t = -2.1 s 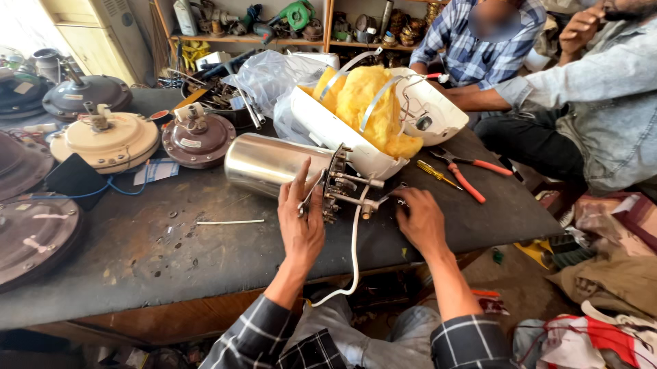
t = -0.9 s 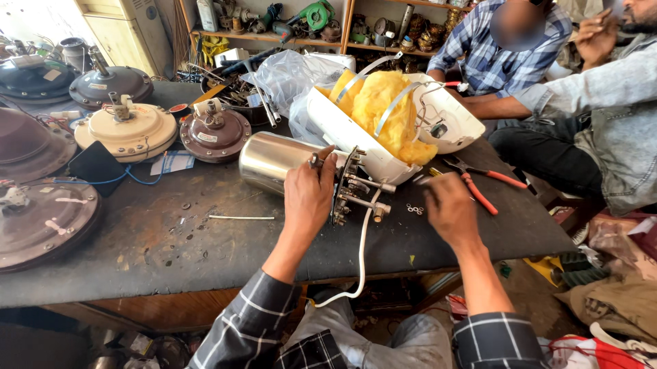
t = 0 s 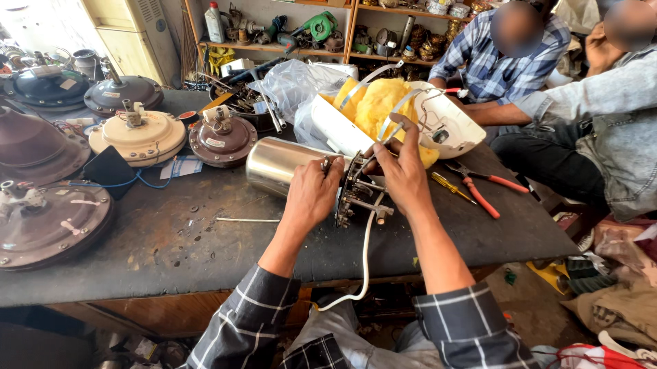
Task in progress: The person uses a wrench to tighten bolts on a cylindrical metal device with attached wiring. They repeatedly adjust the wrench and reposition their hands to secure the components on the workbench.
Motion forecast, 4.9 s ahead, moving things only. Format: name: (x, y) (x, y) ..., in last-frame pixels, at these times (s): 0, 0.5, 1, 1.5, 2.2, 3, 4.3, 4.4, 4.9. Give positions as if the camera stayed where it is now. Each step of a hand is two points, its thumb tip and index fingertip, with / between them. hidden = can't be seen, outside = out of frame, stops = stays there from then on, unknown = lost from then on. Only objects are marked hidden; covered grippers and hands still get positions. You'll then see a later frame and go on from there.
silver open-ended wrench: (386, 141) (372, 137) stops
slim ring spanner: (326, 165) (330, 160) (331, 158) (331, 154) (313, 178) (326, 169) (337, 156) (336, 156) (323, 152)
left hand: (341, 157)/(339, 158) (344, 157)/(332, 140) (345, 156)/(328, 131) (340, 166)/(346, 149) (330, 169)/(332, 164) (335, 164)/(337, 157) (345, 163)/(346, 169) (341, 166)/(347, 167) (340, 152)/(338, 167)
right hand: (377, 144)/(391, 118) (364, 141)/(377, 115) (364, 142)/(380, 113) (327, 177)/(394, 104) (357, 145)/(378, 106) (359, 141)/(382, 103) (323, 163)/(400, 104) (321, 166)/(395, 104) (362, 138)/(382, 110)

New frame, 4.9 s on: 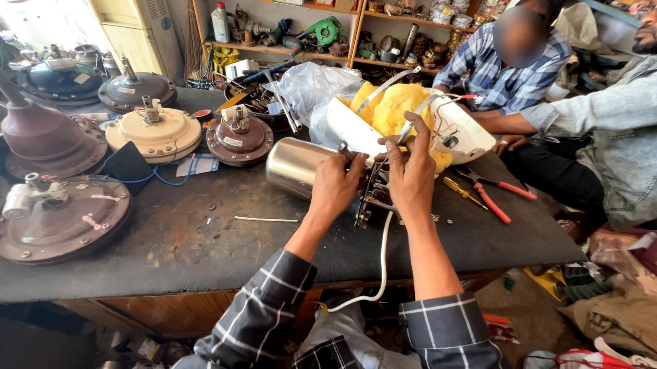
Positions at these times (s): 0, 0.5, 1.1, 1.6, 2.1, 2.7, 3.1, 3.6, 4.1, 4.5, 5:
steel cylindrical tank with flange and white cable: (322, 174) (325, 174) (326, 171) (323, 169) (322, 166) (320, 163) (323, 164) (319, 163) (327, 202) (327, 203) (334, 199)
silver open-ended wrench: (399, 141) (395, 141) (395, 140) (394, 142) (395, 141) (397, 142) (399, 127) (391, 149) (424, 174) (423, 176) (411, 160)
slim ring spanner: (346, 152) (356, 199) (360, 196) (361, 196) (362, 198) (358, 201) (361, 203) (346, 175) (368, 179) (385, 182) (386, 159)
left hand: (364, 153)/(359, 167) (360, 193)/(362, 173) (366, 191)/(358, 163) (369, 191)/(339, 154) (372, 190)/(342, 152) (366, 187)/(363, 138) (372, 187)/(379, 127) (362, 170)/(381, 137) (389, 186)/(401, 166) (384, 184)/(405, 160) (390, 166)/(391, 151)
right hand: (388, 139)/(410, 112) (388, 135)/(408, 110) (390, 134)/(406, 111) (358, 216)/(415, 119) (352, 225)/(392, 131) (408, 135)/(413, 110) (421, 112)/(399, 118) (409, 134)/(399, 154) (442, 148)/(431, 167) (441, 168)/(426, 141) (392, 153)/(419, 135)

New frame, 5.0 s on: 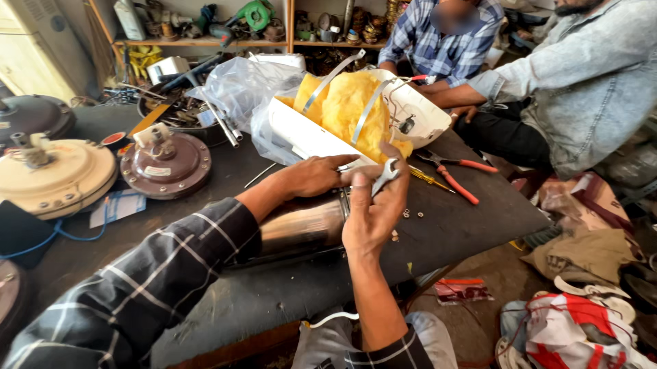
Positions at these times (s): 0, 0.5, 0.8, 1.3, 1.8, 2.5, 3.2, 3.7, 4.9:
steel cylindrical tank with flange and white cable: (298, 223) (300, 216) (298, 219) (286, 219) (280, 230) (286, 230) (291, 232) (289, 215) (284, 210)
silver open-ended wrench: (382, 179) (385, 219) (380, 257) (362, 257) (374, 263) (374, 259) (378, 265) (373, 252) (353, 246)
slim ring spanner: (347, 167) (333, 161) (325, 158) (311, 152) (298, 238) (341, 249) (346, 250) (338, 235) (314, 195)
left hand: (354, 177)/(351, 156) (349, 176)/(352, 172) (351, 174)/(347, 164) (325, 150)/(330, 153) (315, 225)/(310, 194) (348, 242)/(329, 209) (348, 224)/(336, 190) (348, 213)/(359, 171) (332, 175)/(352, 151)
right hand: (358, 176)/(384, 147) (398, 225)/(381, 220) (381, 272)/(380, 265) (356, 259)/(364, 264) (368, 263)/(374, 264) (369, 259)/(373, 264) (370, 265)/(374, 261) (377, 264)/(361, 256) (361, 269)/(348, 258)

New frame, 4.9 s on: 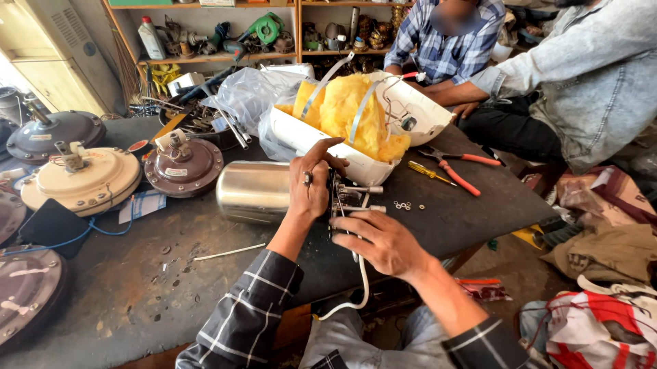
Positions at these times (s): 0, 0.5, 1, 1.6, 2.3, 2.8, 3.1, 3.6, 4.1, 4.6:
silver open-ended wrench: (346, 228) (346, 224) (385, 153) (354, 145) (378, 194) (366, 147) (355, 148) (356, 143) stops
slim ring spanner: (308, 179) (304, 176) (302, 176) (301, 175) (300, 170) (292, 180) (293, 203) (290, 216) (298, 207) (312, 205)
left hand: (323, 160)/(343, 139) (319, 157)/(339, 137) (317, 159)/(337, 139) (315, 157)/(334, 137) (315, 154)/(335, 136) (311, 169)/(332, 137) (308, 187)/(304, 133) (301, 198)/(282, 144) (311, 188)/(290, 130) (324, 184)/(308, 122)
right hand: (353, 248)/(342, 238) (353, 246)/(341, 238) (380, 144)/(370, 153) (352, 131)/(344, 143) (374, 192)/(368, 194) (368, 137)/(356, 144) (354, 140)/(345, 149) (355, 134)/(347, 142) stops

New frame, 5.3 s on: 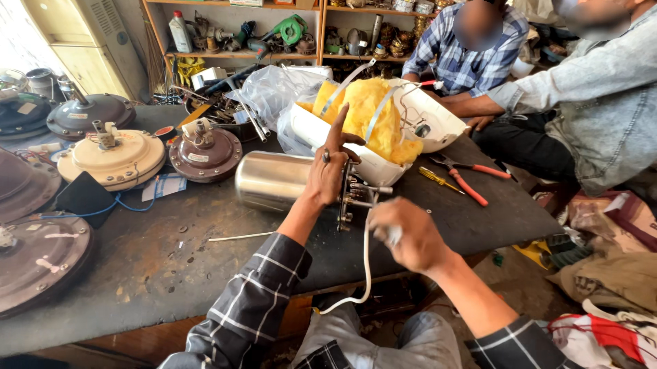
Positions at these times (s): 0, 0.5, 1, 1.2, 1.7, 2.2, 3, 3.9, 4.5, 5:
silver open-ended wrench: (388, 231) (386, 144) (369, 141) (352, 226) (429, 214) (424, 199) stops
slim ring spanner: (325, 157) (324, 160) (325, 160) (324, 161) (322, 162) (321, 162) (322, 164) (326, 181) stops
left hand: (343, 156)/(343, 106) (343, 158)/(342, 106) (342, 159)/(338, 108) (342, 160)/(338, 107) (340, 160)/(340, 108) (339, 159)/(338, 109) (340, 163)/(342, 111) (341, 174)/(335, 111) stops
right hand: (377, 224)/(378, 225) (383, 132)/(374, 140) (359, 142)/(357, 151) (354, 236)/(349, 228) (442, 214)/(426, 198) (355, 180)/(364, 177) (351, 181)/(358, 175) (361, 176)/(362, 175) (360, 179)/(361, 175) (364, 174)/(361, 175)

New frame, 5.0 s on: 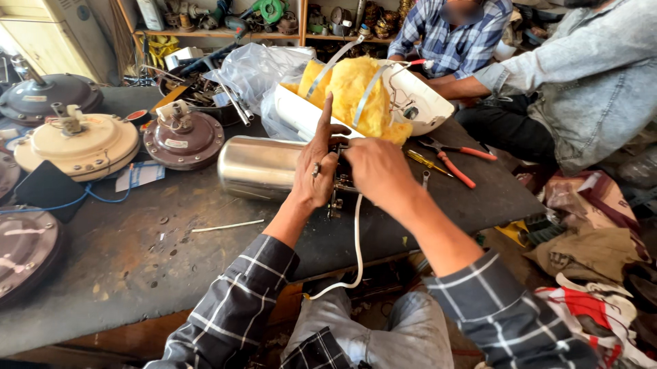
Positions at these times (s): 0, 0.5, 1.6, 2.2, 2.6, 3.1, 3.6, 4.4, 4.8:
silver open-ended wrench: (425, 181) (425, 181) (444, 179) (405, 120) (388, 118) (447, 163) (381, 130) (426, 109) (397, 108)
right hand: (355, 159)/(351, 160) (435, 189)/(419, 180) (427, 192)/(419, 179) (375, 116)/(363, 120) (359, 123)/(351, 128) (386, 173)/(384, 179) (371, 109)/(360, 120) (384, 118)/(373, 131) (360, 111)/(352, 124)

